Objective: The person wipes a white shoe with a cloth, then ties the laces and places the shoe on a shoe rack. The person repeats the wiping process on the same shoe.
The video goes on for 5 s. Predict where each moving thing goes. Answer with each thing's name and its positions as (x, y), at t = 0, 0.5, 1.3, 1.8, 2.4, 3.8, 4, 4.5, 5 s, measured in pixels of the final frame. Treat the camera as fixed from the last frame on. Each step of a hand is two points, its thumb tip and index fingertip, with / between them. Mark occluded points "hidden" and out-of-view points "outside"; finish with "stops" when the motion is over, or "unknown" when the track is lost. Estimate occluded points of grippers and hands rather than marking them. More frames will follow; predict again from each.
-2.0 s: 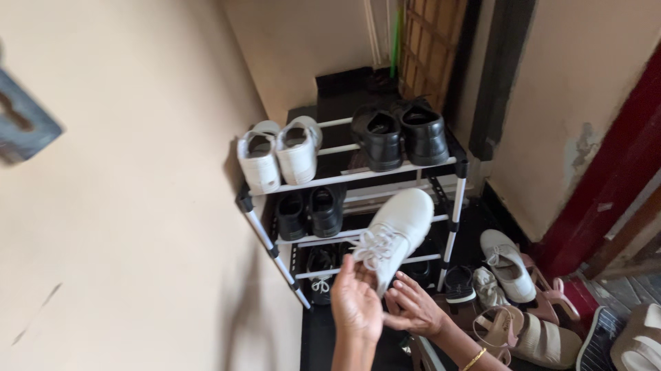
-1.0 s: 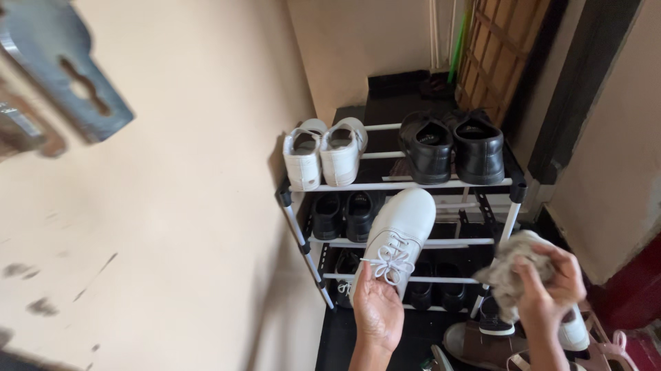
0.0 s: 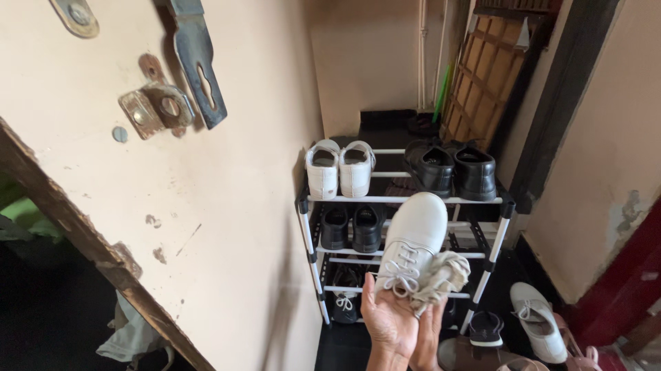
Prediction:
white lace-up shoe: (412, 245) (422, 263) (389, 257) (395, 239) (369, 238) (378, 240) (373, 241) (401, 271) (381, 255)
crumpled off-white cloth: (442, 278) (542, 214) (437, 217) (410, 244) (398, 317) (408, 275) (406, 284) (352, 314) (439, 219)
left hand: (365, 275)/(400, 259) (442, 290)/(437, 279) (424, 296)/(405, 267) (355, 269)/(380, 251) (325, 271)/(357, 252) (335, 275)/(363, 258) (354, 269)/(365, 260) (392, 298)/(375, 283) (403, 301)/(389, 269)
right hand: (432, 303)/(438, 283) (534, 225)/(535, 213) (453, 228)/(448, 216) (427, 250)/(424, 242) (399, 328)/(397, 309) (403, 293)/(403, 280) (417, 295)/(414, 284) (385, 301)/(378, 291) (453, 234)/(452, 218)

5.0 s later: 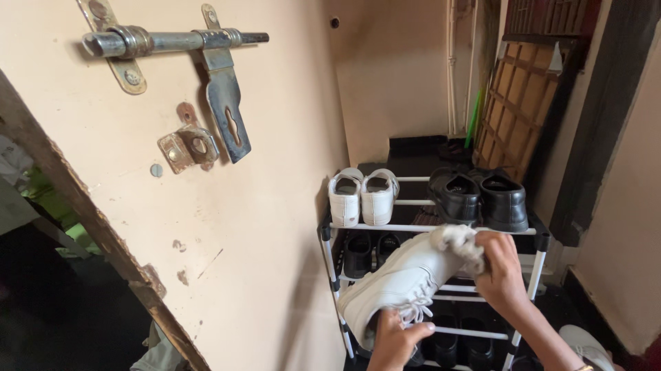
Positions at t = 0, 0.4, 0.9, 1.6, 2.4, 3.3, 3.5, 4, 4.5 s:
white lace-up shoe: (404, 280) (413, 270) (412, 265) (400, 273) (423, 283) (414, 272) (418, 273) (384, 266) (382, 275)
crumpled off-white cloth: (460, 245) (409, 278) (417, 282) (462, 289) (371, 300) (436, 252) (446, 254) (414, 349) (413, 360)
left hand: (427, 329)/(413, 295) (377, 299)/(400, 284) (362, 292)/(398, 280) (397, 300)/(392, 285) (440, 325)/(432, 299) (378, 289)/(400, 279) (369, 285)/(397, 274) (338, 294)/(374, 275) (343, 293)/(374, 276)
right hand: (477, 261)/(475, 244) (422, 306)/(420, 284) (437, 298)/(432, 285) (476, 269)/(486, 258) (399, 314)/(386, 304) (458, 267)/(454, 251) (453, 270)/(455, 254) (431, 351)/(419, 342) outside/(408, 355)

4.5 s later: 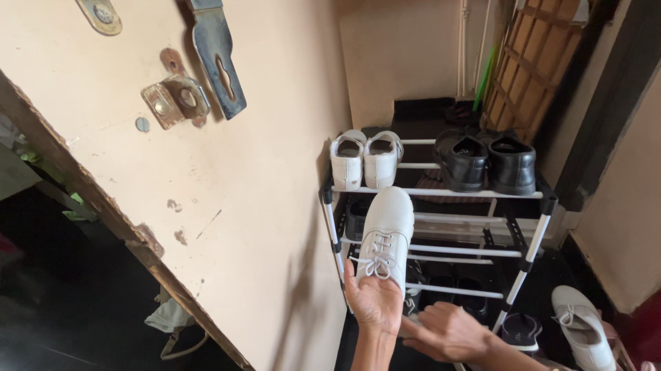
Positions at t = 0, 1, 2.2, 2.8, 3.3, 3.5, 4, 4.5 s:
white lace-up shoe: (385, 243) (431, 249) (434, 213) stops
crumpled off-white cloth: (413, 326) (481, 351) (456, 270) (458, 300) outside outside (580, 355) (595, 254)
white lace-up shoe: (581, 327) (581, 327) (581, 327) (581, 327) (581, 327) (574, 320) (589, 311) (619, 136)
left hand: (345, 260)/(377, 244) (408, 267)/(418, 263) (377, 266)/(382, 266) (401, 267)/(408, 264) (422, 268)/(426, 269) (423, 265)/(427, 266) (424, 264)/(427, 266) (428, 260)/(434, 260)
right hand: (411, 343)/(408, 321) (445, 310)/(446, 291) (445, 239)/(447, 225) (452, 290)/(451, 279) (578, 338)/(570, 312) (566, 358)/(561, 327) (589, 315)/(604, 312) (624, 221)/(644, 225)

